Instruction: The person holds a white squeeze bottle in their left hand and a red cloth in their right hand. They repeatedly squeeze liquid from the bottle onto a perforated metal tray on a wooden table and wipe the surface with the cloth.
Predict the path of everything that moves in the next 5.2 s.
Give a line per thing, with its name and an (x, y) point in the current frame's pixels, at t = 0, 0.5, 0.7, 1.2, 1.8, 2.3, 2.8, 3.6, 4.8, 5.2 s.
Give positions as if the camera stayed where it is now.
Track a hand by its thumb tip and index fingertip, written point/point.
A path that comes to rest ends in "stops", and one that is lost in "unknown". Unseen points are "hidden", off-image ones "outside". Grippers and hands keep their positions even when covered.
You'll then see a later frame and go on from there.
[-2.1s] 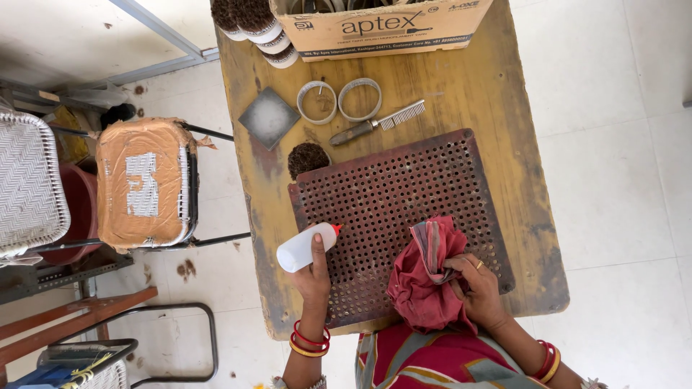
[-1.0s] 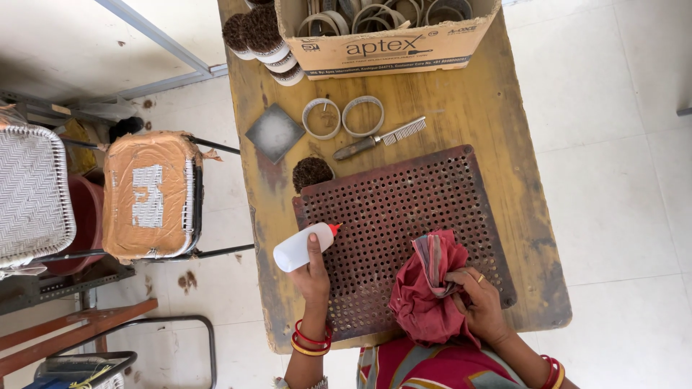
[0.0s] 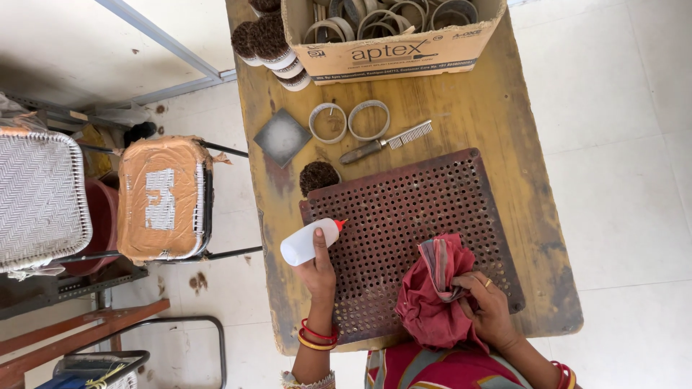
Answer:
white squeeze bottle with red nozzle: (310, 241) (309, 235) (309, 235) (310, 233) (308, 228) (306, 222) (308, 220) (308, 216) (302, 224) (302, 224)
left hand: (318, 234)/(315, 229) (318, 227)/(315, 224) (317, 225)/(314, 222) (321, 224)/(318, 222) (315, 219)/(312, 216) (314, 212)/(309, 206) (316, 210)/(311, 203) (312, 206)/(312, 201) (307, 215)/(307, 210) (308, 215)/(307, 209)

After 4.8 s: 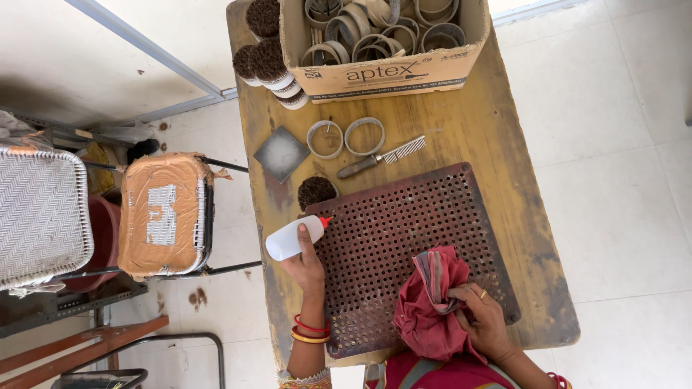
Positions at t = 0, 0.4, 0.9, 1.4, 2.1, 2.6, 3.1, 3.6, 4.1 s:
white squeeze bottle with red nozzle: (296, 237) (296, 237) (298, 243) (301, 242) (299, 248) (301, 254) (302, 255) (301, 259) (302, 265)
left hand: (301, 228)/(302, 222) (302, 228)/(302, 222) (305, 234)/(302, 229) (308, 233)/(306, 230) (306, 239)/(303, 235) (307, 245)/(308, 241) (311, 246)/(311, 243) (309, 251)/(308, 247) (311, 256)/(309, 251)

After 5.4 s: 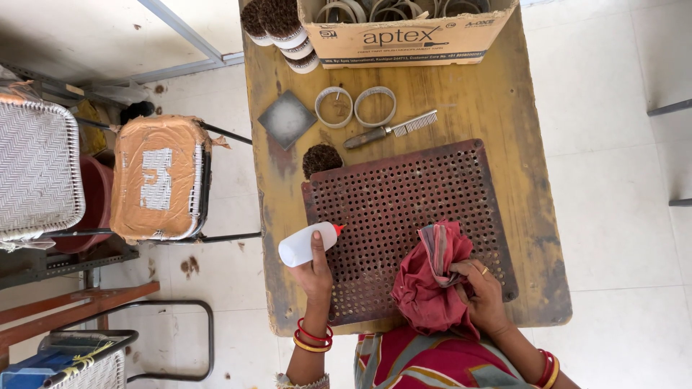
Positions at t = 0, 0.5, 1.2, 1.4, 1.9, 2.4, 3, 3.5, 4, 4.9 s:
white squeeze bottle with red nozzle: (308, 244) (309, 248) (312, 250) (310, 255) (311, 257) (312, 262) (314, 262) (313, 267) (315, 268) (313, 275)
left hand: (317, 235)/(315, 232) (321, 238)/(320, 237) (321, 243)/(319, 238) (320, 247)/(318, 241) (319, 248)/(316, 243) (322, 254)/(320, 246) (324, 254)/(323, 250) (321, 259)/(319, 255) (325, 260)/(324, 254) (319, 268)/(319, 261)

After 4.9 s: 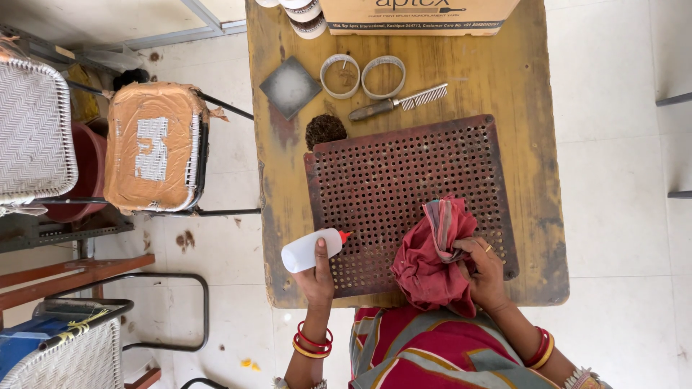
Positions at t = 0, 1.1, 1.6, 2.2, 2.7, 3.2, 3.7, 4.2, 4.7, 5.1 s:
white squeeze bottle with red nozzle: (313, 250) (312, 256) (313, 259) (310, 265) (313, 265) (306, 267) (309, 268) (306, 263) (307, 262) (302, 256)
left hand: (319, 242)/(319, 236) (323, 250)/(323, 241) (321, 252)/(324, 244) (318, 258)/(321, 248) (320, 259)/(323, 248) (314, 261)/(316, 249) (316, 260)/(318, 249) (313, 256)/(316, 245) (314, 255)/(316, 244) (309, 248)/(312, 241)

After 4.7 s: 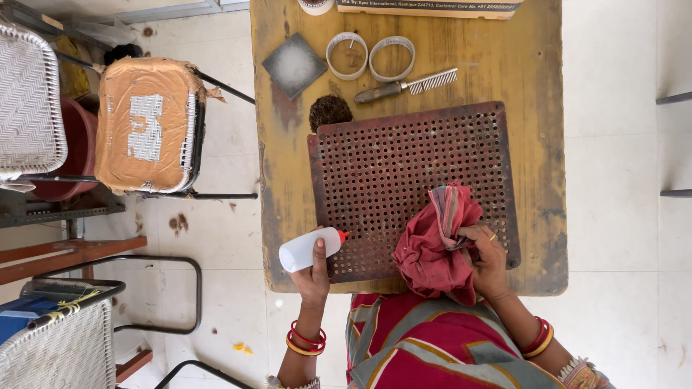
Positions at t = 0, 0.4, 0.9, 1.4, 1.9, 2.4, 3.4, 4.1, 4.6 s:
white squeeze bottle with red nozzle: (310, 249) (305, 242) (308, 241) (306, 237) (307, 235) (306, 229) (305, 224) (307, 223) (306, 216)
left hand: (318, 241)/(320, 230) (313, 234)/(315, 227) (317, 234)/(317, 225) (315, 229)/(315, 220) (316, 228)/(317, 219) (315, 222)/(312, 216) (312, 217)/(311, 211) (317, 216)/(313, 209) (314, 208)/(311, 203)

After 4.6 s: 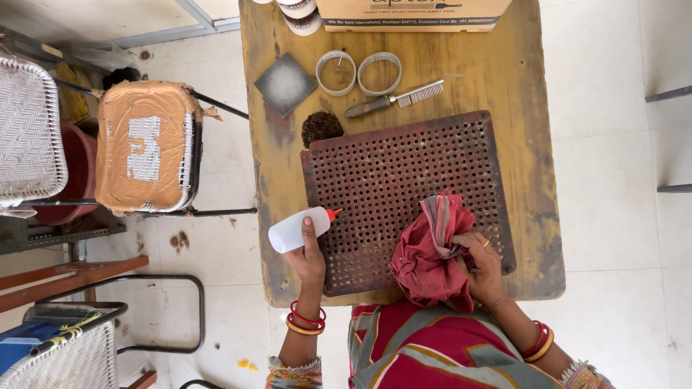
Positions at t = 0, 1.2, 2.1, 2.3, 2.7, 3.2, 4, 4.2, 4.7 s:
white squeeze bottle with red nozzle: (301, 229) (299, 225) (300, 223) (302, 223) (300, 217) (300, 217) (299, 210) stops
left hand: (308, 222)/(306, 217) (307, 218)/(305, 213) (309, 216)/(307, 211) (311, 216)/(308, 211) (307, 209)/(308, 206) (307, 208)/(309, 205) (306, 201)/(309, 198) stops

